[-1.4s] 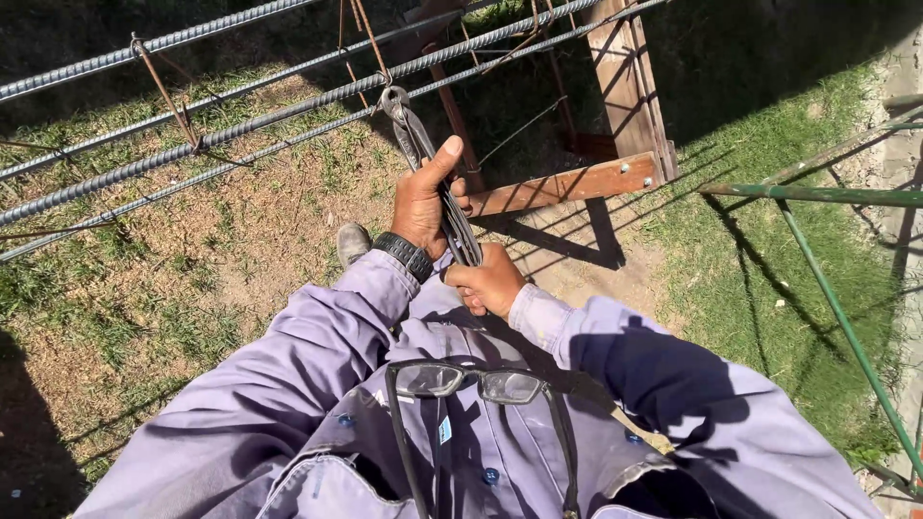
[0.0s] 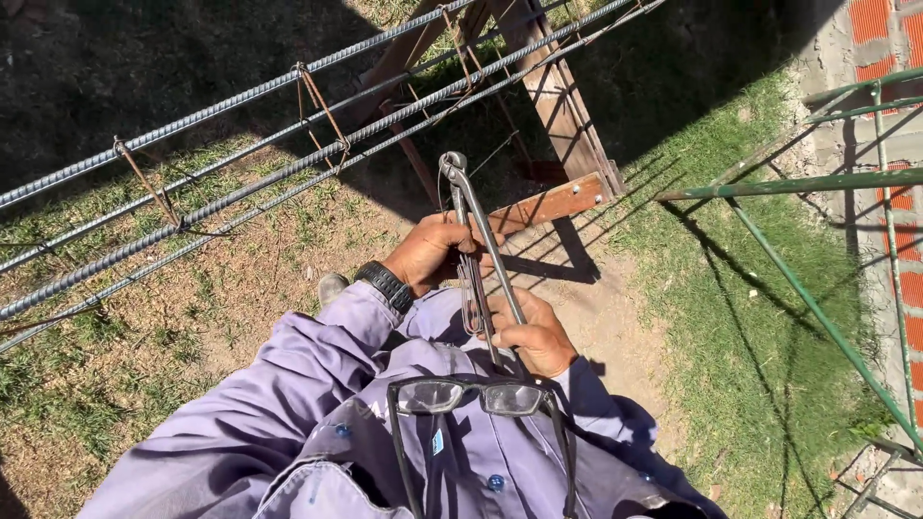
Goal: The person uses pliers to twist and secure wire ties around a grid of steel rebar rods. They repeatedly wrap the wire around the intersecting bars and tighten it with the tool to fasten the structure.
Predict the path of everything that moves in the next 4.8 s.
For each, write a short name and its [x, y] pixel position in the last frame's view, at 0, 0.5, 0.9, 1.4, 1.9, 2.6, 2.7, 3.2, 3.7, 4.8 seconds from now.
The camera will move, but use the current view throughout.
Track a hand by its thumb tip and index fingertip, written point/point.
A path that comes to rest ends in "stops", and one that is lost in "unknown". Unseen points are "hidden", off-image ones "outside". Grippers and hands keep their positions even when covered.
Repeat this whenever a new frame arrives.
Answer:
long steel end-cutting pliers: [476, 248] [696, 145] outside [592, 24] stops
folded bundle of thin tie wire: [470, 296] [429, 240] [498, 169] [548, 137] [521, 172] [501, 180] [514, 213] [513, 195] [419, 158] [451, 109]
left hand: [484, 252]/[490, 236] [456, 195]/[468, 210] [507, 160]/[510, 173] [555, 140]/[542, 170] [499, 211]/[522, 186] [516, 183]/[489, 230] [527, 228]/[491, 263] [508, 211]/[506, 212] [420, 152]/[413, 134] [466, 86]/[461, 106]
right hand: [491, 344]/[491, 305] [695, 110]/[683, 114] outside [580, 112]/[559, 102] [586, 129]/[573, 129] [616, 89]/[595, 101] [614, 115]/[597, 126] [551, 155]/[548, 153] [432, 50]/[489, 47] [451, 53]/[469, 38]

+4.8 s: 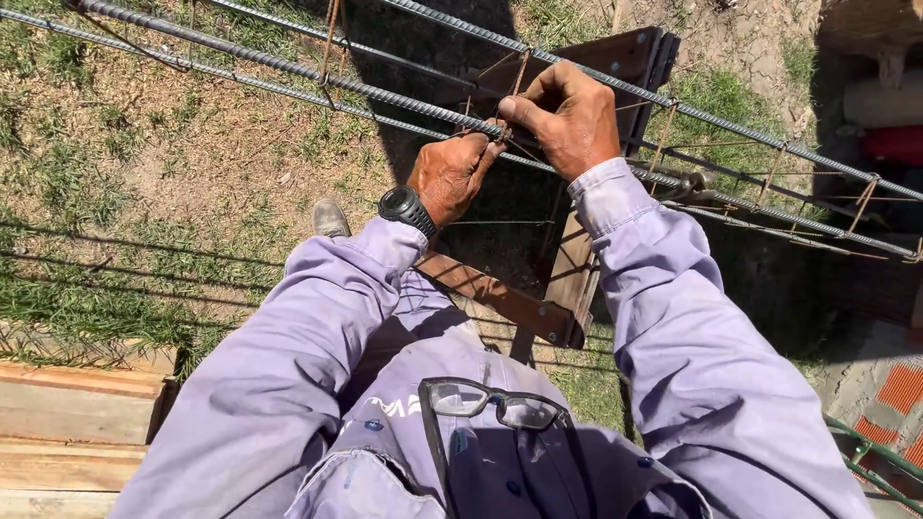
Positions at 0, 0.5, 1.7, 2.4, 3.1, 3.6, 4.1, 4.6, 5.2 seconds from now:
folded bundle of thin tie wire: [469, 151] [403, 191] [392, 196] [391, 203] [388, 208] [470, 159] [444, 314] [454, 318] [423, 275]
left hand: [500, 145]/[486, 158] [493, 148]/[494, 118] [504, 149]/[494, 138] [504, 142]/[477, 161] [497, 149]/[482, 157] [480, 163]/[479, 146] [486, 179]/[475, 144] [492, 176]/[476, 159] [489, 149]/[489, 162]
right hand: [506, 102]/[533, 105] [520, 86]/[559, 90] [529, 185]/[532, 185] [526, 100]/[518, 103] [501, 128]/[512, 125] [488, 140]/[511, 147] [492, 133]/[504, 135] [486, 130]/[497, 134] [493, 133]/[494, 124]

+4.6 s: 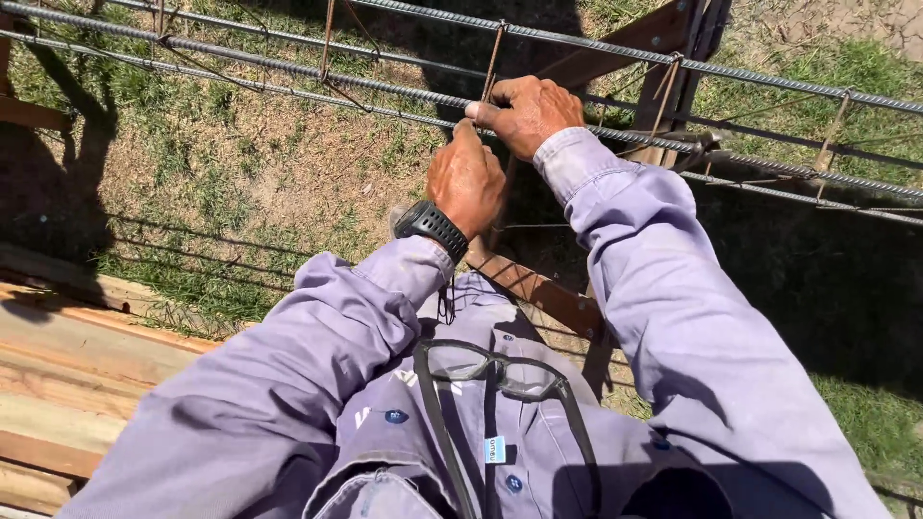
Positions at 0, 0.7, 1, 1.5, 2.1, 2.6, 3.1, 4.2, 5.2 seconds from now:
long steel end-cutting pliers: [678, 150] [678, 150] [678, 150] [672, 161] [716, 196] [479, 239] [483, 224] [487, 175] [482, 205]
folded bundle of thin tie wire: [447, 291] [410, 245] [453, 254] [417, 261] [426, 265] [423, 264] [419, 263] hidden hidden
left hand: [480, 153]/[469, 138] [474, 126]/[467, 136] [466, 136]/[483, 129] [462, 139]/[487, 127] [469, 148]/[487, 128] [471, 150]/[484, 138] [470, 147]/[483, 141] [517, 158]/[488, 157] [518, 196]/[494, 189]
right hand: [467, 107]/[489, 113] [471, 108]/[484, 103] [473, 101]/[491, 120] [682, 141]/[713, 129] [647, 190]/[627, 213] [467, 227]/[479, 217] [472, 214]/[477, 205] [480, 222]/[487, 226] [449, 276]/[460, 272]

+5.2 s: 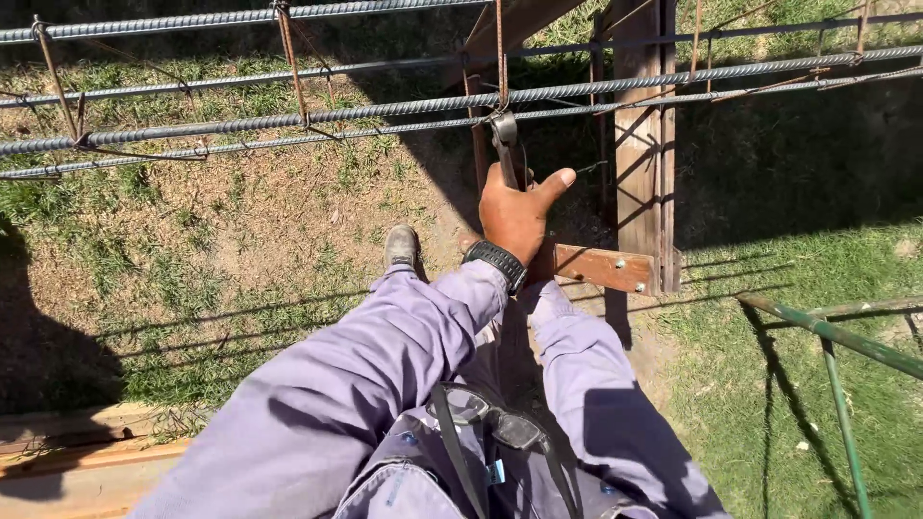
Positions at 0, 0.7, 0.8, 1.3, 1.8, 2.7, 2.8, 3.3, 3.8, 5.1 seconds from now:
long steel end-cutting pliers: [513, 195] [517, 205] [522, 197] [535, 214] [686, 240] outside outside [918, 41] [874, 56] [874, 56]
folded bundle of thin tie wire: hidden [522, 258] [524, 253] [536, 225] [546, 303] [705, 222] [709, 222] [726, 181] [799, 173] [747, 227]
left hand: [569, 175]/[529, 175] [558, 181]/[535, 198] [573, 189]/[536, 199] [570, 201]/[579, 211] [618, 296]/[613, 282] [718, 232]/[706, 250] [718, 229]/[709, 241] [739, 193]/[726, 195] [780, 202]/[771, 189] [783, 238]/[755, 274]
right hand: [499, 280]/[507, 271] [506, 293]/[528, 308] [527, 280]/[546, 291] [525, 310]/[541, 306] [655, 350]/[648, 371] outside outside outside [874, 118]/[833, 134] outside/[886, 113]

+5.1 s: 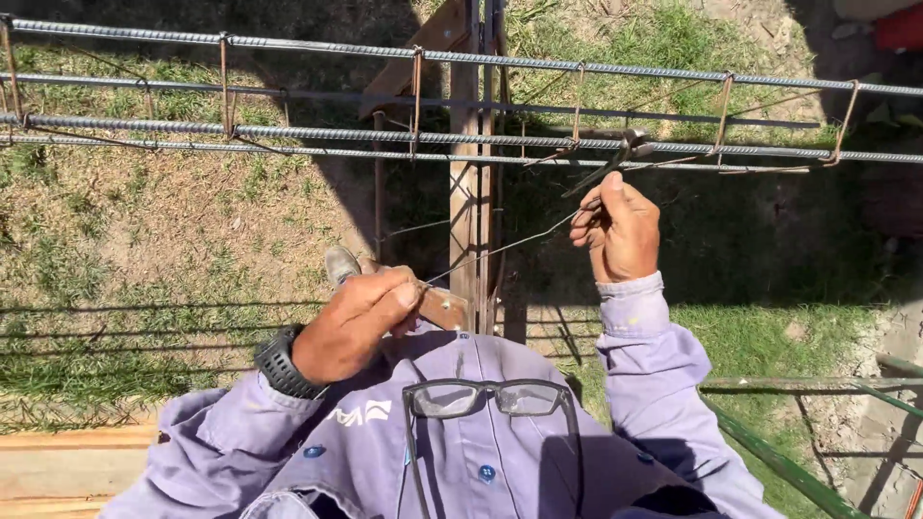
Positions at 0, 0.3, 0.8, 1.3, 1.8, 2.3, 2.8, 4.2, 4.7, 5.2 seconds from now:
folded bundle of thin tie wire: [430, 283] [388, 272] [357, 233] [412, 158] [399, 156] [322, 218] [313, 230] [409, 168] [414, 174] [318, 254]
left hand: [418, 294]/[407, 325] [383, 277]/[367, 290] [373, 227]/[378, 222] [422, 152]/[423, 157] [423, 149]/[419, 159] [425, 160]/[419, 160] [433, 155]/[415, 161] [425, 165]/[414, 163] [419, 180]/[401, 150] [403, 154]/[405, 164]
right hand: [620, 169]/[587, 200] [542, 163]/[522, 195] [432, 126]/[437, 127] [419, 125]/[423, 122] [417, 87]/[409, 107] [426, 171]/[430, 165] [449, 151]/[453, 141] [416, 146]/[438, 146] [410, 141]/[442, 144] [423, 139]/[448, 132]

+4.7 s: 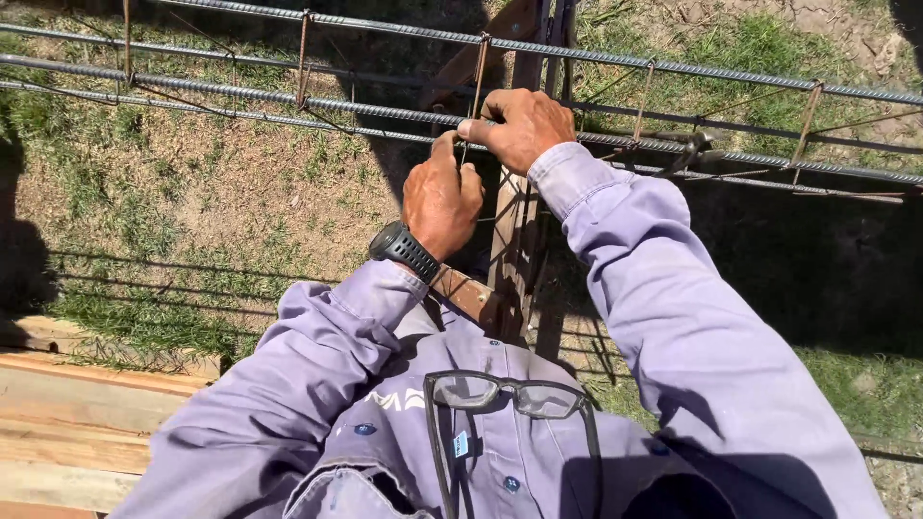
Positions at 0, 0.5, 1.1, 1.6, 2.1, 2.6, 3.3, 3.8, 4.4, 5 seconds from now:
long steel end-cutting pliers: [678, 159] [678, 159] [723, 162] [539, 271] [480, 255] [480, 251] [489, 196] [466, 256] [477, 245] [508, 230]
folded bundle of thin tie wire: [461, 161] [361, 227] [399, 263] [379, 272] [384, 270] [389, 277] [421, 284] [445, 290] [450, 299] hidden
left hand: [465, 168]/[452, 137] [453, 141]/[454, 151] [464, 154]/[488, 145] [463, 159]/[484, 149] [465, 158]/[478, 160] [467, 158]/[474, 163] [512, 182]/[483, 181] [488, 160]/[482, 197] [508, 217]/[488, 236] [528, 244]/[511, 226]
right hand: [461, 128]/[492, 135] [474, 127]/[499, 122] [745, 159]/[778, 150] [505, 266]/[500, 272] [451, 254]/[463, 231] [460, 241]/[438, 261] [471, 249]/[478, 246] [421, 303]/[417, 297] [423, 309]/[452, 311] [488, 319]/[498, 323]

